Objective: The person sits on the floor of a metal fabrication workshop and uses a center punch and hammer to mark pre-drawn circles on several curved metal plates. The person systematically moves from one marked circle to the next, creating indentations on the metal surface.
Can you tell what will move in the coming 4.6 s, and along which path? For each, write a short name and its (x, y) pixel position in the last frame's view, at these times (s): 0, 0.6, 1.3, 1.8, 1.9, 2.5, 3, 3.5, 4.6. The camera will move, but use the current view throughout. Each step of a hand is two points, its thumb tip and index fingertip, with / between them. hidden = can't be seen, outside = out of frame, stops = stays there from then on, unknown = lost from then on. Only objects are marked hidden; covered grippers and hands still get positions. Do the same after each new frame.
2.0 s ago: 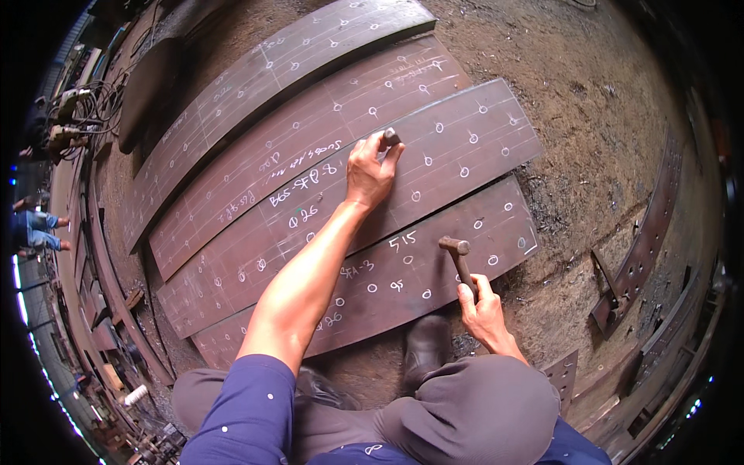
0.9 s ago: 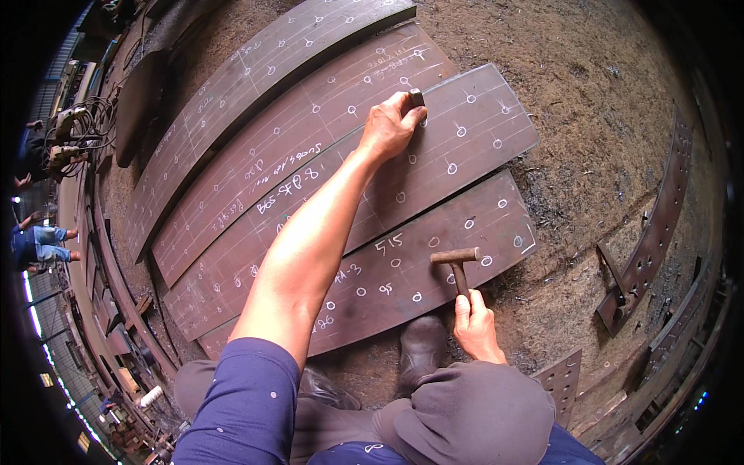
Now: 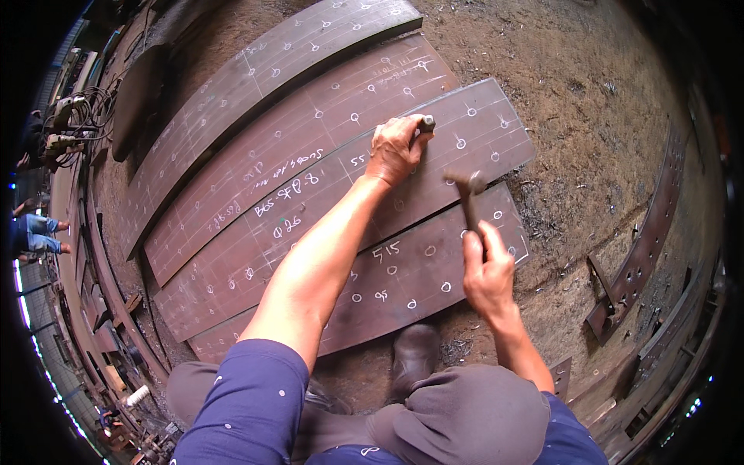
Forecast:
steel center punch: (425, 126) (426, 127) (400, 151) (406, 149) (405, 149) (407, 150) (415, 165) (415, 168) (458, 125)
metal hammer: (468, 206) (453, 208) (458, 290) (458, 291) (458, 291) (458, 292) (483, 216) (446, 234) (467, 296)
left hand: (431, 137)/(424, 118) (428, 138)/(422, 121) (408, 161)/(402, 156) (415, 158)/(404, 150) (414, 158)/(404, 150) (415, 159)/(405, 151) (420, 173)/(415, 159) (418, 175)/(413, 159) (464, 134)/(455, 126)
right hand: (470, 241)/(475, 227) (453, 238)/(461, 225) (455, 313)/(463, 305) (455, 314)/(462, 306) (455, 314)/(462, 306) (455, 314)/(463, 306) (476, 258)/(483, 233) (449, 262)/(456, 251) (465, 316)/(472, 308)

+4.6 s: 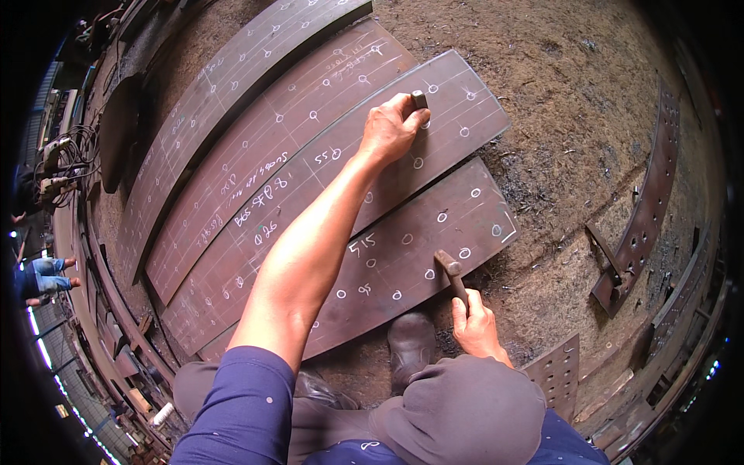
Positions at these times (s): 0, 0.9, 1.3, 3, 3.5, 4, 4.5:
steel center punch: (420, 103) (428, 119) (429, 119) (461, 111) (466, 118) (471, 127) (424, 112)
metal hammer: (456, 280) (458, 263) (656, 217) hidden (471, 271) (646, 227) (471, 261)
left hand: (427, 112)/(418, 105) (430, 131)/(423, 112) (431, 131)/(426, 112) (466, 120)/(456, 112) (468, 130)/(462, 115) (468, 139)/(469, 120) (436, 125)/(425, 110)
right hand: (455, 301)/(463, 292) (460, 284)/(466, 273) (604, 231)/(594, 147) unknown

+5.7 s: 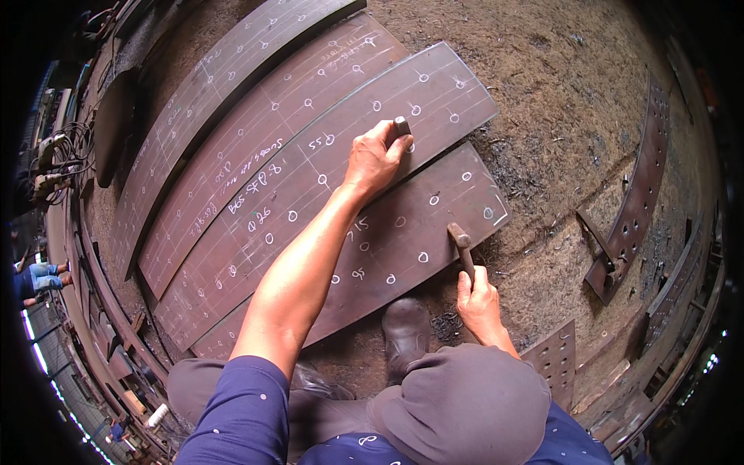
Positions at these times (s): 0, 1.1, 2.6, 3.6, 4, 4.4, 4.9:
steel center punch: (403, 129) (411, 145) (350, 164) (365, 178) (365, 178) (342, 186) (315, 157)
metal hammer: (466, 255) (523, 198) (440, 257) (423, 213) (399, 207) (430, 264) (431, 264)
left hand: (409, 138)/(400, 130) (412, 156)/(410, 139) (359, 170)/(350, 164) (371, 186)/(362, 172) (372, 184)/(365, 169) (355, 189)/(346, 173) (324, 164)/(315, 158)
right hand: (462, 276)/(469, 272) (474, 220)/(486, 195) (440, 280)/(449, 277) (426, 253)/(429, 234) (409, 233)/(420, 221) (431, 284)/(439, 278) (431, 285)/(439, 284)

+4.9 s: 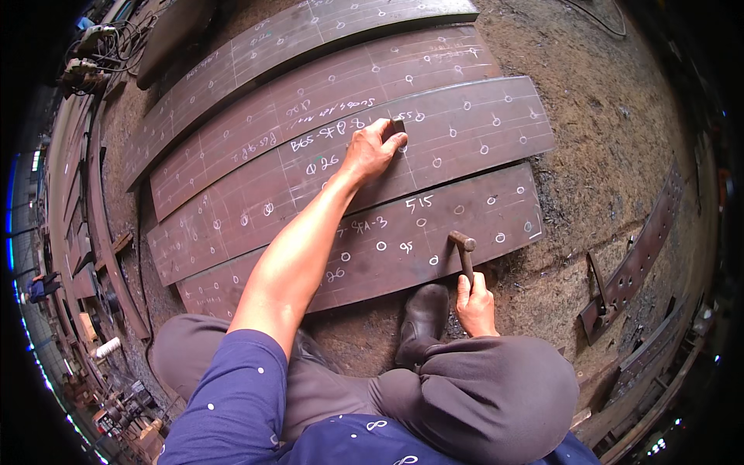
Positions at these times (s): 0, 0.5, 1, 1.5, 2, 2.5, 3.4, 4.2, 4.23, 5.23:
steel center punch: (398, 128) (399, 128) (397, 134) (400, 149) (389, 141) (330, 162) (357, 151) (359, 158) (359, 159) (310, 162)
metal hammer: (466, 259) (466, 260) (463, 258) (624, 248) (450, 249) (450, 254) (449, 257) (448, 258) (447, 257) (416, 262)
left hand: (406, 137)/(395, 130) (404, 138)/(395, 130) (406, 144)/(397, 130) (402, 156)/(399, 142) (396, 149)/(390, 137) (340, 168)/(336, 165) (364, 159)/(355, 153) (367, 167)/(357, 158) (367, 168)/(358, 158) (327, 163)/(319, 160)
right hand: (462, 278)/(467, 280) (462, 279)/(467, 281) (459, 277)/(464, 276) (536, 244)/(525, 175) (450, 269)/(456, 264) (443, 275)/(447, 275) (444, 278)/(449, 276) (444, 280)/(449, 278) (443, 280)/(448, 277) (422, 284)/(432, 277)

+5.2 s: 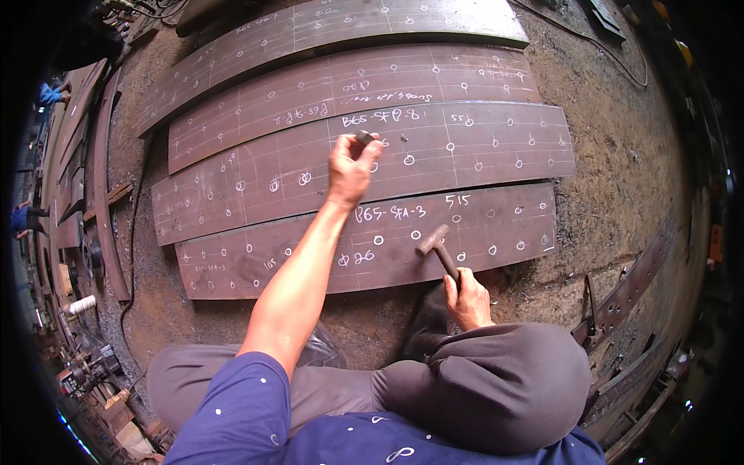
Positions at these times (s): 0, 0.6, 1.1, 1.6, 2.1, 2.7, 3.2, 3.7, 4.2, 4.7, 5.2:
steel center punch: (363, 139) (353, 149) (368, 146) (369, 145) (371, 146) (376, 165) (334, 148) (288, 111) (274, 162) (309, 156) (301, 158)
metal hammer: (444, 257) (443, 264) (458, 263) (461, 263) (461, 263) (550, 243) (436, 245) (439, 255) (437, 237) stops
left hand: (381, 144)/(372, 139) (359, 149)/(358, 149) (374, 151)/(368, 147) (375, 150)/(368, 146) (377, 154)/(369, 145) (383, 171)/(375, 158) (345, 150)/(335, 144) (294, 115)/(289, 116) (280, 168)/(278, 164) (312, 163)/(308, 159) (307, 161)/(304, 159)
right hand: (447, 279)/(456, 273) (439, 287)/(441, 287) (454, 284)/(457, 280) (455, 284)/(458, 281) (455, 283)/(458, 280) (454, 219)/(462, 178) (438, 268)/(445, 260) (441, 279)/(449, 274) (454, 256)/(469, 255) stops

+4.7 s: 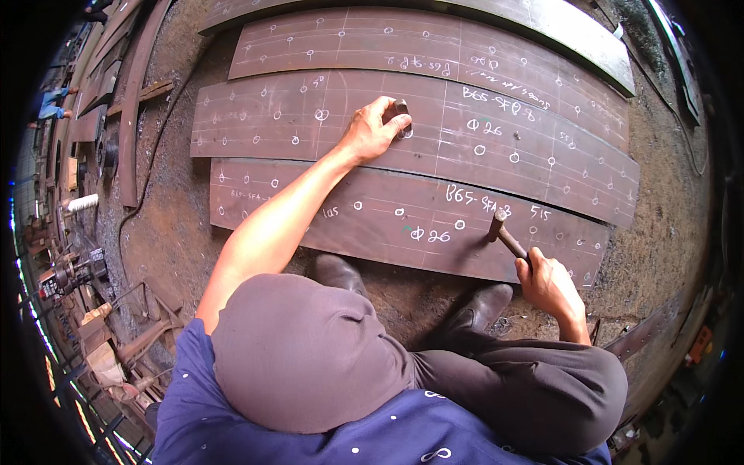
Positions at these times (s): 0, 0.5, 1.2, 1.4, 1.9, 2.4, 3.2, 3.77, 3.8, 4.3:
steel center punch: (401, 110) (392, 110) (395, 113) (396, 113) (398, 118) (410, 136) (287, 116) (348, 112) (351, 112) (363, 109)
metal hammer: (510, 241) (507, 238) (505, 237) (506, 237) (491, 230) (630, 278) (472, 246) (475, 240) stops
left hand: (405, 119)/(397, 112) (399, 115)/(393, 111) (402, 120)/(394, 114) (402, 121)/(393, 114) (405, 130)/(396, 117) (405, 147)/(402, 130) (298, 116)/(295, 113) (352, 116)/(348, 110) (355, 116)/(350, 110) (368, 111)/(360, 106)
right hand: (519, 262)/(531, 267) (520, 260)/(533, 267) (518, 259)/(531, 264) (518, 259)/(532, 264) (502, 255)/(515, 253) (520, 225)/(507, 190) (489, 266)/(507, 260) (494, 260)/(512, 260) stops

